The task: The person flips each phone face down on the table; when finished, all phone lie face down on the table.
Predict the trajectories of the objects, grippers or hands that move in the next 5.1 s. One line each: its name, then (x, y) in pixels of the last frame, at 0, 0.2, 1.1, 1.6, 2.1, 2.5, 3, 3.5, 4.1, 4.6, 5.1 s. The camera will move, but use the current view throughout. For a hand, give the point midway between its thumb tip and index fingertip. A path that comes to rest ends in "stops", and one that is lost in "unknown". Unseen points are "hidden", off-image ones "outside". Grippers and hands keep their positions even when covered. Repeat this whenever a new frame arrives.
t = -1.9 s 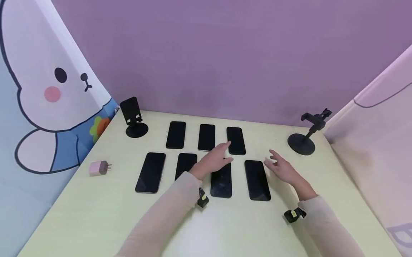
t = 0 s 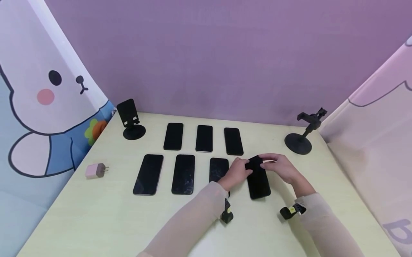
left hand: (249, 166) (252, 165) (251, 156) (247, 163) (246, 164) (245, 165) (227, 157) (211, 162) (213, 163) (214, 163) (217, 163)
right hand: (259, 161) (258, 159) (253, 163) (253, 165) (253, 167) (253, 167) (237, 161) (223, 166) (221, 165) (224, 161) (226, 159)

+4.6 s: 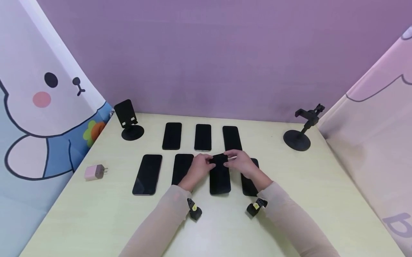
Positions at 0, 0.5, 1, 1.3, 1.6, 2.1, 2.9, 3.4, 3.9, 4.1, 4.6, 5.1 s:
left hand: (213, 162) (216, 161) (221, 157) (222, 155) (220, 153) (216, 152) (213, 159) (212, 161) (212, 162) (211, 161) (188, 155) (175, 159)
right hand: (223, 159) (225, 158) (225, 155) (224, 155) (223, 155) (220, 160) (219, 163) (219, 163) (219, 163) (217, 162) (197, 160) (187, 162)

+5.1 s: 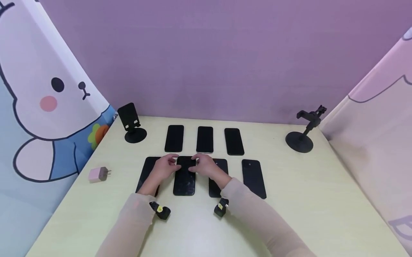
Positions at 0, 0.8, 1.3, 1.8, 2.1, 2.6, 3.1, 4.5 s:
left hand: (178, 160) (179, 163) (181, 162) (185, 161) (186, 159) (188, 155) (185, 154) (180, 161)
right hand: (188, 164) (187, 163) (191, 159) (192, 158) (191, 156) (191, 155) (188, 157) (189, 164)

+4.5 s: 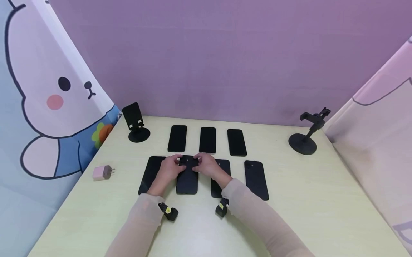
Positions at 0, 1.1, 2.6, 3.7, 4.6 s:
purple-backed smartphone: (151, 173) (151, 173) (152, 176) (154, 173) (159, 171)
left hand: (183, 161) (174, 159) (149, 162) (154, 158) (157, 153)
right hand: (191, 164) (183, 161) (157, 163) (160, 155) (160, 155)

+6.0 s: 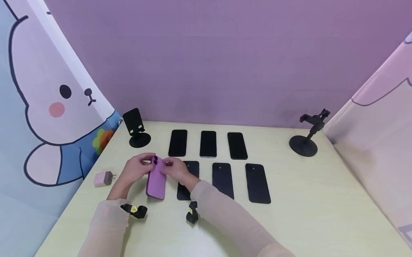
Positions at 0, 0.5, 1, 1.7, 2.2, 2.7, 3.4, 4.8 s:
left hand: (153, 159) (152, 164) (152, 164) (165, 149) (171, 149) (171, 150) (171, 149) (176, 139)
right hand: (159, 166) (159, 168) (160, 167) (179, 149) (177, 149) (179, 149) (180, 145) (180, 142)

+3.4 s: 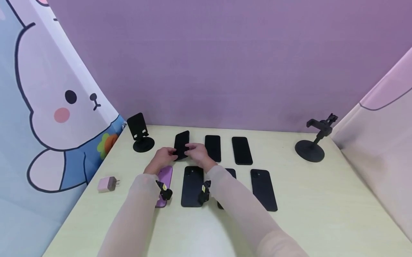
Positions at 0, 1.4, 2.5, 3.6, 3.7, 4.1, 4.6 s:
left hand: (175, 153) (180, 143) (175, 149) (175, 151) (178, 148) (203, 150) (207, 153)
right hand: (183, 149) (184, 146) (182, 152) (183, 153) (187, 152) (207, 149) (213, 153)

